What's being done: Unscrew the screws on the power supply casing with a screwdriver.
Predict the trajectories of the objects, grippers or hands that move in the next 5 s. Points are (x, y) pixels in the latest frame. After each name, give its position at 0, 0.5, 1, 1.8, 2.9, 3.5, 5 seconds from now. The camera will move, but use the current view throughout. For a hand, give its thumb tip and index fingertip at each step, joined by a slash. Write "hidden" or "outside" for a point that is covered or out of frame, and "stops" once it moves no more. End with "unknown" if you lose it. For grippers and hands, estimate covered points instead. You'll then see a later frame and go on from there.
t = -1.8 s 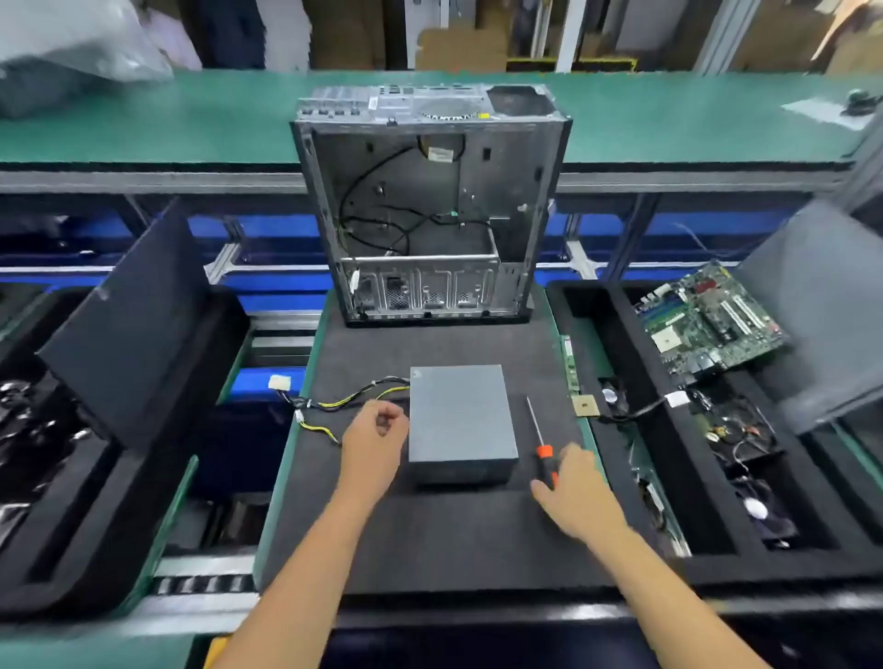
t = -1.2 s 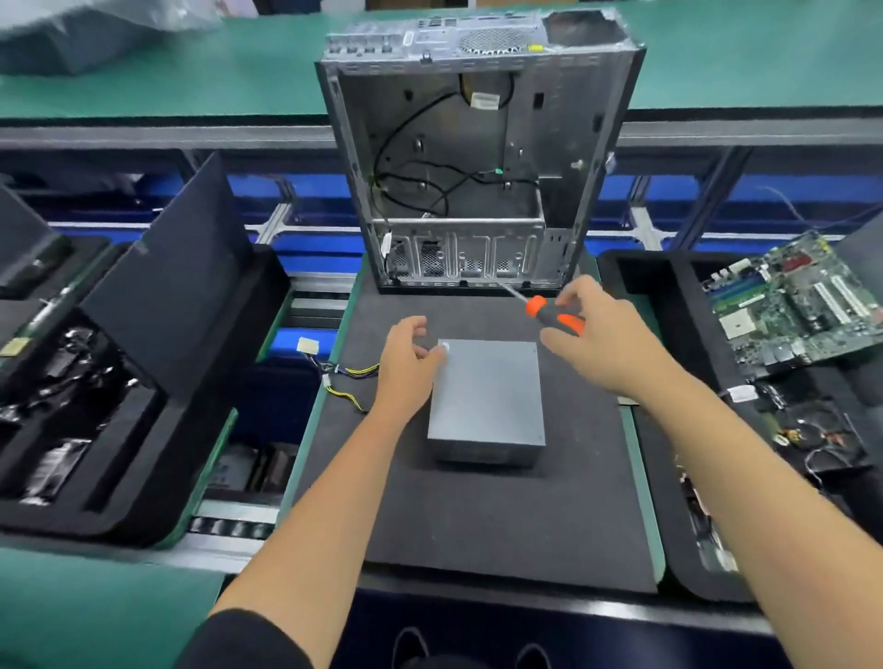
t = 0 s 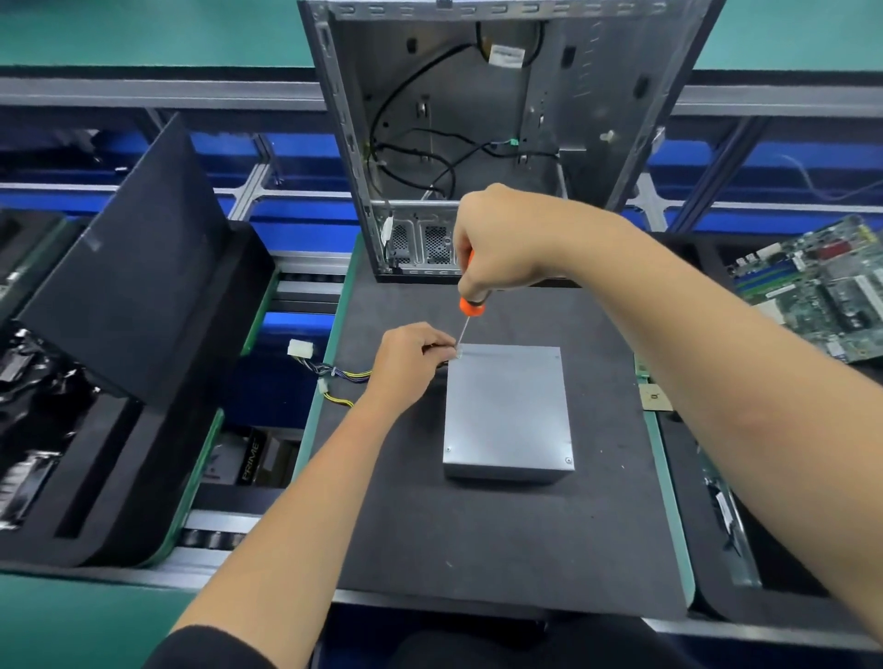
orange and black screwdriver: (472, 301) (472, 298) (478, 293) (478, 297) (464, 301) (456, 298) (446, 300)
left hand: (449, 349)/(455, 347) (431, 350)/(446, 343) (446, 349)/(455, 345) stops
right hand: (475, 295)/(483, 289) (473, 286)/(479, 287) (479, 280)/(486, 281) (479, 282)/(488, 283) (468, 294)/(474, 280) (444, 286)/(456, 283) (414, 260)/(439, 266)

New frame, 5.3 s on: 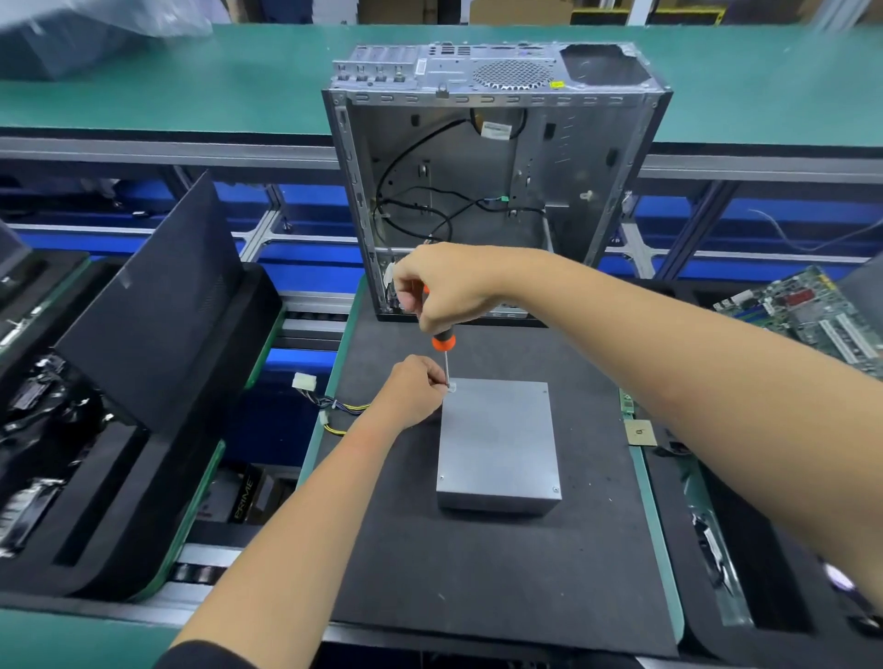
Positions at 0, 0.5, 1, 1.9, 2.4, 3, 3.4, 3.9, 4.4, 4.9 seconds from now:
orange and black screwdriver: (443, 335) (445, 335) (452, 334) (476, 331) (519, 330) (528, 331) (525, 331) (521, 333) stops
gray power supply with cables: (498, 444) (498, 444) (498, 444) (515, 441) (556, 436) stops
small silver screw: (450, 385) (450, 385) (450, 385) (450, 385) (524, 380) stops
left hand: (442, 383)/(445, 388) (441, 384)/(446, 389) (440, 383)/(445, 385) (467, 392)/(469, 377) (502, 390)/(503, 378) stops
right hand: (425, 317)/(419, 310) (440, 315)/(426, 309) (437, 305)/(443, 305) (473, 303)/(468, 300) (501, 294)/(517, 302) (502, 279)/(532, 296) (501, 279)/(526, 287) (503, 297)/(513, 292) (526, 319)/(507, 310) (501, 323)/(511, 311)

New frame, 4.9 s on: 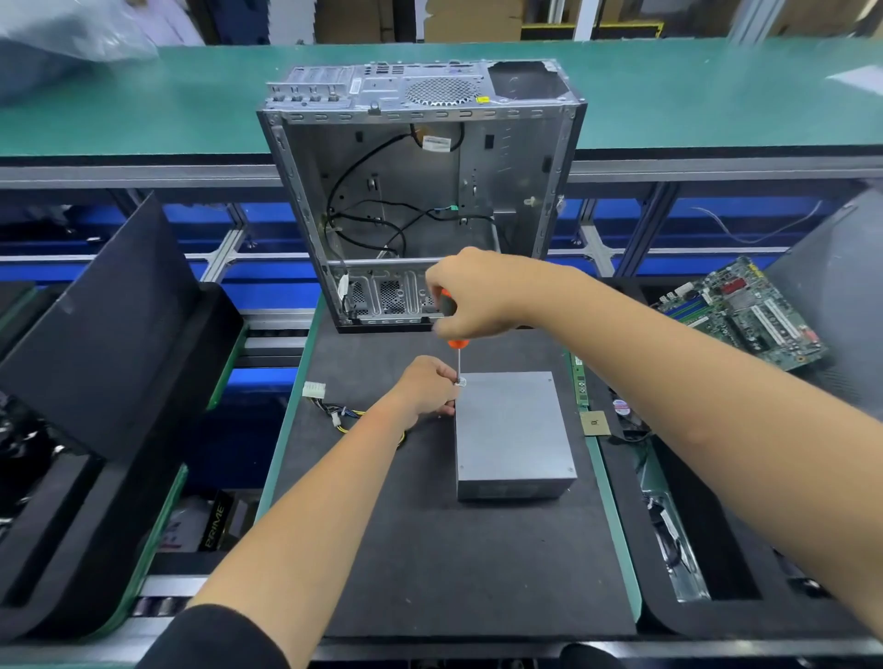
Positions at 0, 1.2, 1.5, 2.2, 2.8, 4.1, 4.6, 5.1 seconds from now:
orange and black screwdriver: (458, 339) (469, 336) (468, 339) (475, 343) (469, 336) stops
right hand: (442, 325)/(452, 314) (442, 294)/(468, 305) (447, 308)/(465, 309) (468, 321)/(471, 314) (463, 311)/(463, 305) (444, 295)/(472, 297) (468, 305)/(474, 305) (477, 318)/(469, 306)

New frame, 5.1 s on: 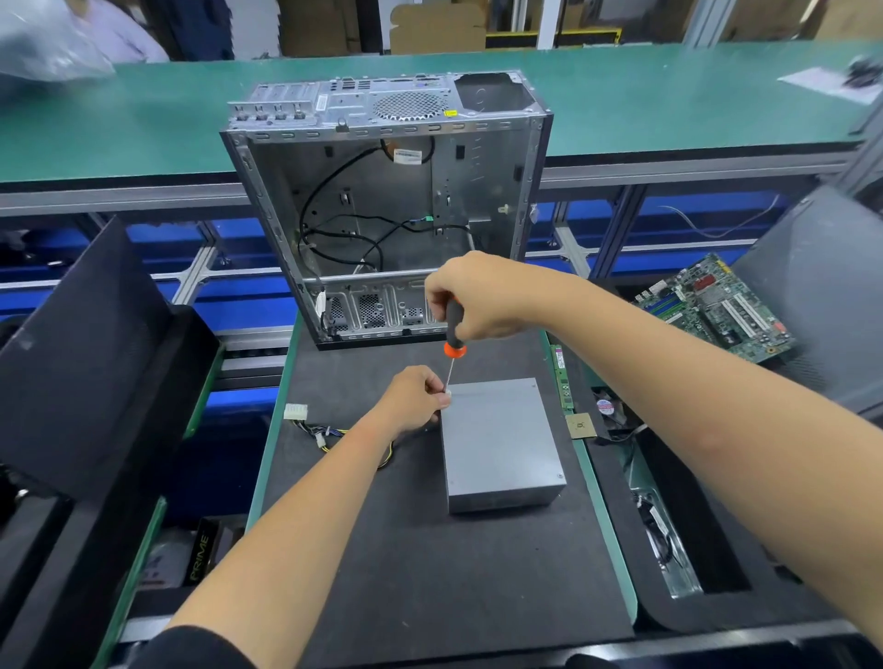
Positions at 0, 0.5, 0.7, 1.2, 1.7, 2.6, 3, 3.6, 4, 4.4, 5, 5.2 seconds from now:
orange and black screwdriver: (455, 345) (459, 347) (463, 342) (473, 345) (394, 330) (378, 351) (390, 352) (502, 331) (569, 333) stops
small silver screw: (447, 392) (448, 393) (447, 394) (439, 393) hidden hidden (312, 470) stops
left hand: (445, 393)/(439, 393) (440, 394)/(445, 397) (441, 392)/(445, 395) (429, 388)/(437, 393) (296, 437)/(307, 434) (294, 463)/(308, 462) (301, 448)/(304, 456) (478, 370)/(483, 375) (535, 375)/(539, 378) (530, 378)/(536, 378) stops
right hand: (458, 331)/(449, 320) (452, 331)/(451, 319) (463, 325)/(461, 315) (466, 327)/(467, 317) (401, 319)/(420, 306) (383, 334)/(388, 332) (393, 333)/(397, 332) (493, 303)/(507, 310) (559, 304)/(581, 311) (561, 302)/(578, 307) (553, 298)/(571, 298) (549, 294)/(570, 292)

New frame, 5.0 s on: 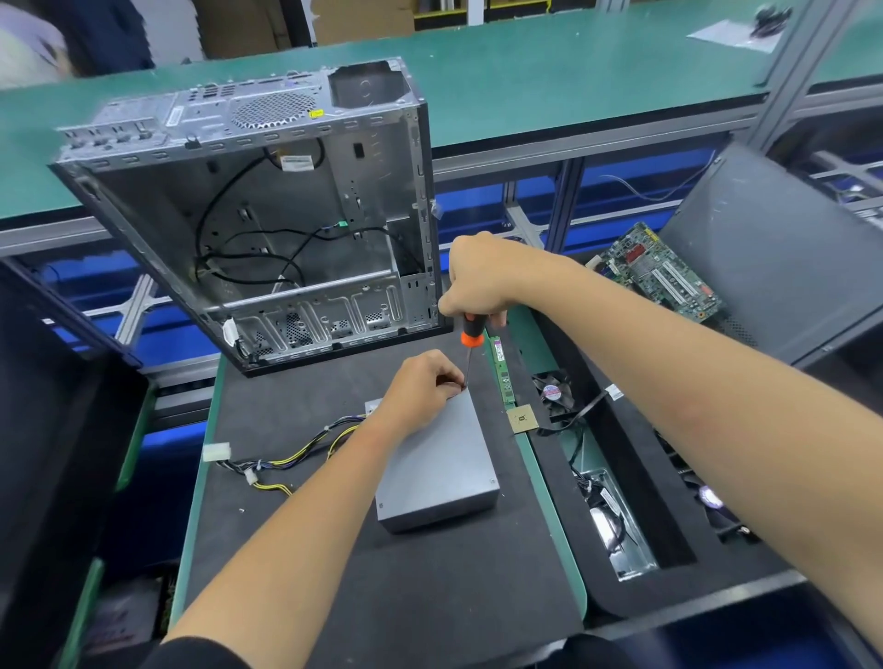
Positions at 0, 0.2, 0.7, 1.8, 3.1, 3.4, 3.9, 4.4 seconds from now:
orange and black screwdriver: (472, 335) (474, 334) (462, 340) (460, 336) (462, 341) (465, 341) (461, 343) (452, 341)
right hand: (454, 301)/(471, 299) (451, 297)/(469, 293) (444, 311)/(462, 309) (462, 323)/(453, 325) (452, 302)/(455, 303) (456, 306)/(465, 307) (430, 297)/(463, 307) (453, 317)/(439, 312)

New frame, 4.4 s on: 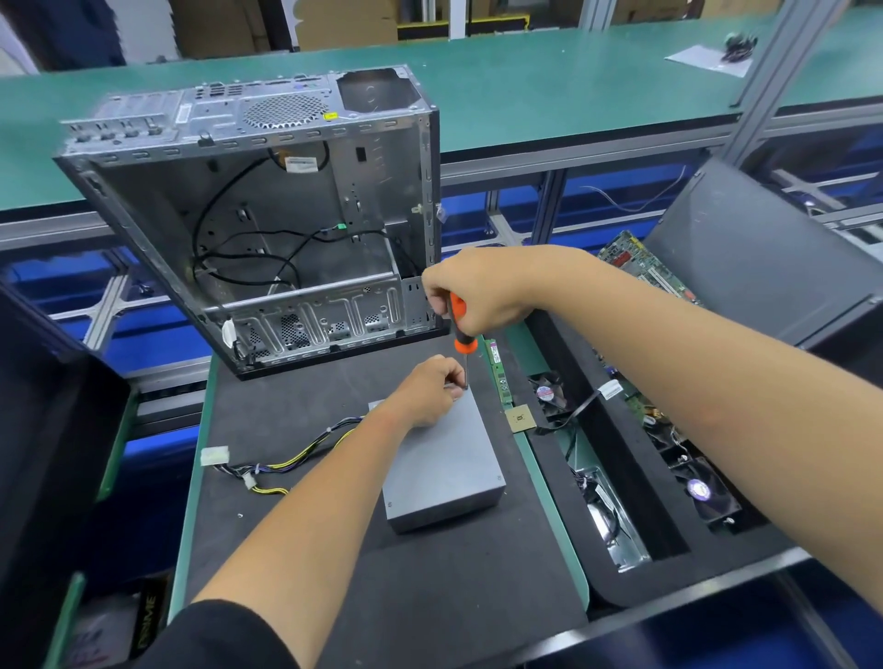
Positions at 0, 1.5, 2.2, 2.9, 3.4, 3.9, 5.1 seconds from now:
small silver screw: (466, 390) (469, 389) (470, 389) (471, 389) (473, 389) (472, 389) (431, 371)
left hand: (453, 387)/(461, 386) (454, 387)/(461, 385) (455, 387)/(462, 385) (455, 387)/(462, 384) (456, 387)/(462, 385) (455, 386)/(461, 385) (421, 375)/(429, 376)
right hand: (465, 316)/(452, 311) (474, 323)/(451, 310) (471, 308)/(477, 306) (457, 296)/(484, 303) (478, 321)/(467, 313) (453, 318)/(482, 309) (484, 329)/(495, 310)

